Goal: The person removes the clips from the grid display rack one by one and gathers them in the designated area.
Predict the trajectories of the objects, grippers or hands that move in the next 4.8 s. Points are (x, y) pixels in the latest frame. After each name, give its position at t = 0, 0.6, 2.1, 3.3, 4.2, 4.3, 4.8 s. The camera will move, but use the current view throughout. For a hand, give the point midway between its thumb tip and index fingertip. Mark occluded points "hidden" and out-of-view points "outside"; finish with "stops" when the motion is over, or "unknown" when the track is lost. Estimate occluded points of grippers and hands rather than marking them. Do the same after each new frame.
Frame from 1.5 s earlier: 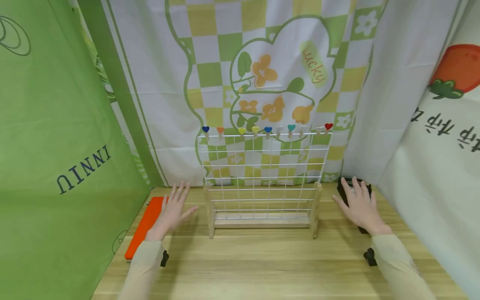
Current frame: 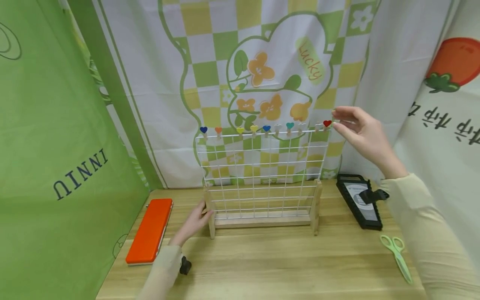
right hand: (335, 118) (315, 112) (238, 121) (210, 129) (207, 132) (208, 132) (207, 125)

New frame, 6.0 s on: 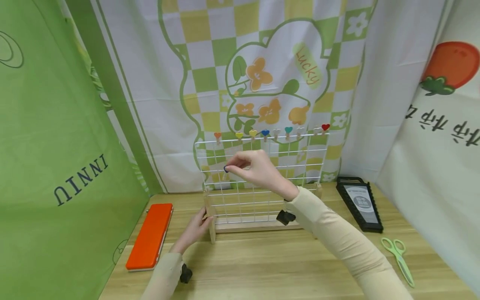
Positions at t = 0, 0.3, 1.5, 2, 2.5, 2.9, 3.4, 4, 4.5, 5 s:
dark blue heart clip: (227, 171) (231, 185) (239, 240) (236, 253) stops
right hand: (230, 168) (235, 183) (242, 236) (239, 247) (239, 250) (240, 246) (239, 209) (234, 147) (230, 126) (224, 131)

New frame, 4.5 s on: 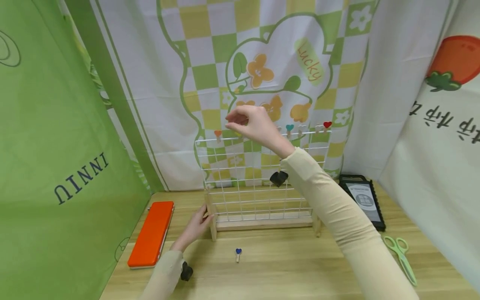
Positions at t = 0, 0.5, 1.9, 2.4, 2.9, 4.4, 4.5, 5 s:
orange heart clip: (218, 135) (218, 135) (218, 136) (218, 132) (222, 139) (244, 233) (244, 238) (246, 252)
right hand: (230, 124) (224, 129) (220, 132) (220, 127) (225, 134) (245, 227) (245, 233) (247, 244)

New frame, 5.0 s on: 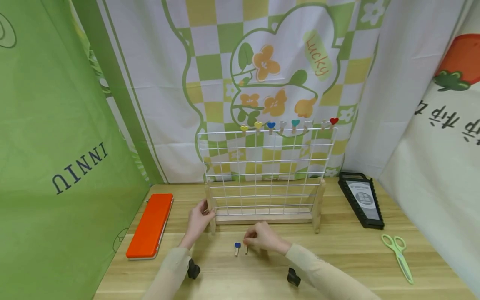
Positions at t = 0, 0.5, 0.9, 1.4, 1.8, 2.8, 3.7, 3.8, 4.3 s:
bright yellow heart clip: (244, 130) (244, 130) (244, 130) (244, 130) (244, 130) (244, 130) (247, 126) (249, 131) (254, 162)
right hand: (247, 240) (247, 242) (248, 236) (247, 175) (252, 124) (245, 127) (250, 122) (252, 126) (257, 159)

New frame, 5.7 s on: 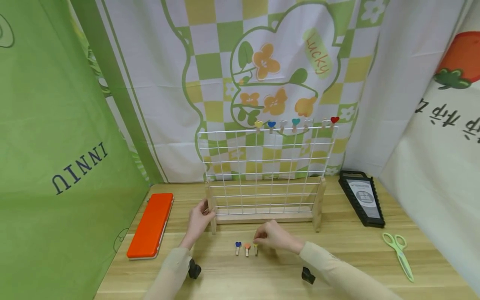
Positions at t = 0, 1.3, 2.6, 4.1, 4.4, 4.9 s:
pale yellow heart clip: (259, 126) (259, 126) (258, 125) (259, 132) (262, 156) (262, 197)
right hand: (257, 240) (257, 220) (261, 121) (263, 130) (264, 153) (264, 194)

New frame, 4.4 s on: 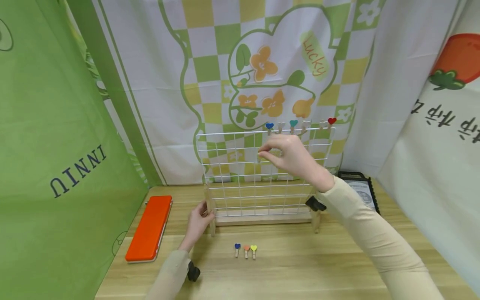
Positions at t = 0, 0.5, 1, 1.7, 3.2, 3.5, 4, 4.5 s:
pale yellow heart clip: (260, 157) (261, 198) (262, 234) (261, 249) stops
right hand: (262, 154) (262, 195) (264, 229) (263, 242) (266, 184) (273, 139) (272, 125) (271, 126)

